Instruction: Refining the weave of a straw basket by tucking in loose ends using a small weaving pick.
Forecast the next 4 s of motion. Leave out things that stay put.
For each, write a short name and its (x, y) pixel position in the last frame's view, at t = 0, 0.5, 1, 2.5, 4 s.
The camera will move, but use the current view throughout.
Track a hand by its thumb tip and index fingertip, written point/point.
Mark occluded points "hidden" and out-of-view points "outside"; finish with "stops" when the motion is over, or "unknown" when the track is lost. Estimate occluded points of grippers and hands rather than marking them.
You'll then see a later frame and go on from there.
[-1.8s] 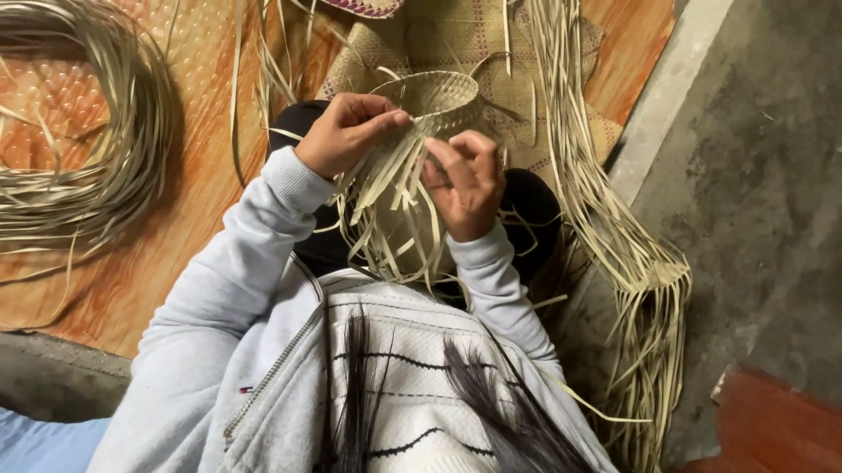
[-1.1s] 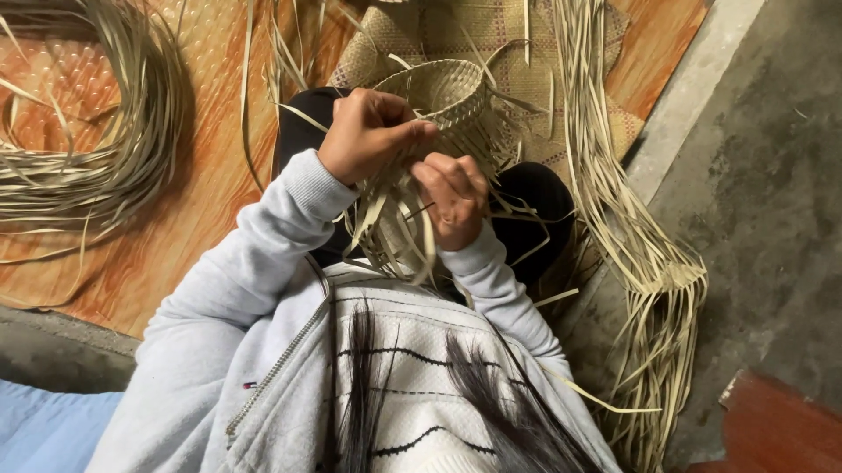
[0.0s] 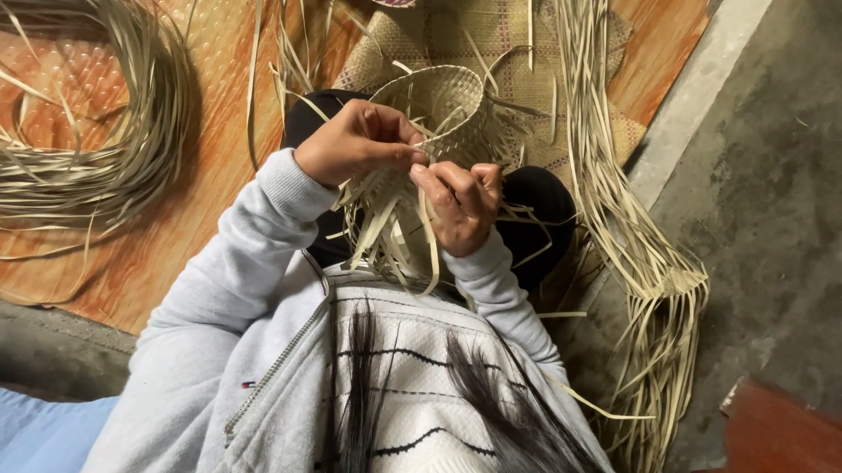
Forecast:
thin dark weaving pick: (432, 219) (429, 218) (413, 220) hidden hidden
left hand: (427, 158)/(426, 155) (432, 153)/(420, 164) (429, 157)/(420, 163) (392, 149)/(410, 131) (421, 162)/(416, 165)
right hand: (419, 173)/(409, 166) (416, 183)/(420, 180) (400, 177)/(405, 184) (417, 184)/(428, 195) (400, 200)/(392, 201)

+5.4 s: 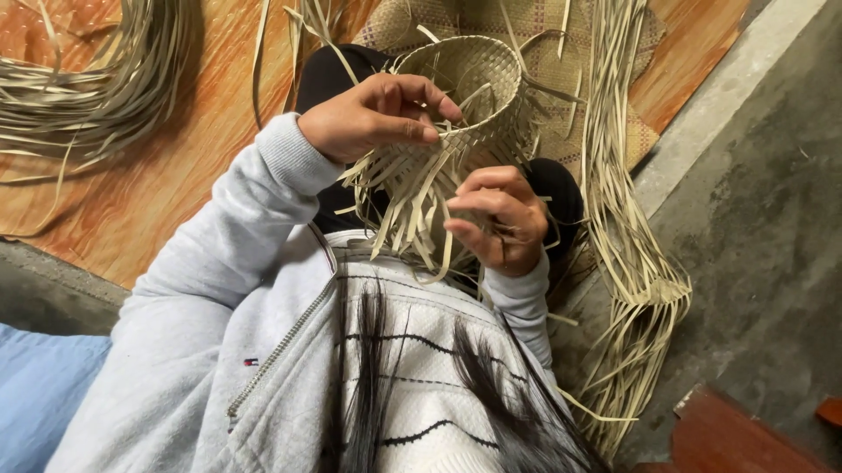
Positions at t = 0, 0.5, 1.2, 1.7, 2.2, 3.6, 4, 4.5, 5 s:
small woven straw basket: (453, 129) (454, 129) (453, 130) (456, 133) (452, 132) (438, 131) (435, 131) (440, 129) (443, 129)
left hand: (426, 135)/(453, 114) (435, 159)/(447, 144) (437, 147)/(438, 152) (454, 155)/(440, 160) (457, 159)/(448, 155) (390, 158)/(396, 153) (394, 141)/(392, 151) (395, 142)/(407, 145) (399, 144)/(411, 134)
right hand: (443, 225)/(453, 207) (426, 178)/(430, 176) (431, 177)/(437, 178) (425, 180)/(426, 179) (432, 171)/(426, 175) (399, 182)/(393, 174) (403, 180)/(391, 167) (384, 214)/(391, 172) (416, 188)/(410, 168)

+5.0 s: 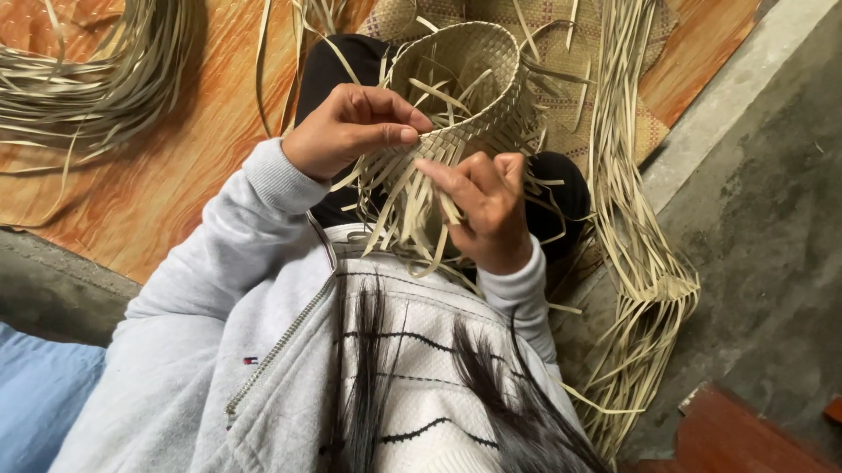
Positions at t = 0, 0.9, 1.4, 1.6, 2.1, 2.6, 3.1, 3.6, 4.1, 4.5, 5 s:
left hand: (410, 137)/(423, 128) (432, 151)/(423, 152) (418, 158)/(417, 151) (421, 158)/(423, 156) (432, 154)/(437, 147) (428, 144)/(430, 155) (422, 137)/(427, 153) (425, 148)/(430, 159) (432, 159)/(437, 154) (434, 165)/(426, 155) (414, 100)/(388, 108)
right hand: (426, 182)/(421, 162) (424, 181)/(401, 167) (467, 201)/(508, 155) (521, 170)/(507, 163) (500, 165)/(477, 150) (488, 163)/(471, 158) (478, 159)/(464, 155) (476, 155)/(453, 150) (460, 154)/(450, 152) (451, 151)/(448, 148) (450, 150)/(451, 145)

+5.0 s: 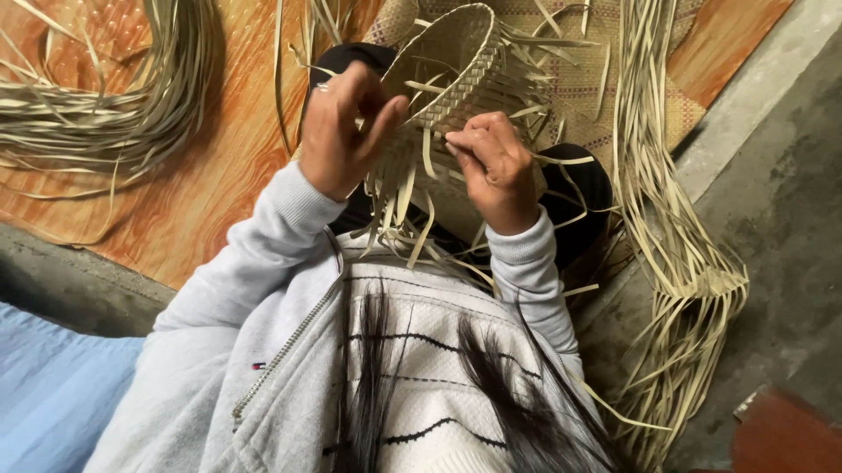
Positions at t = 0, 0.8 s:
left hand: (407, 98)/(383, 108) (374, 52)/(382, 51)

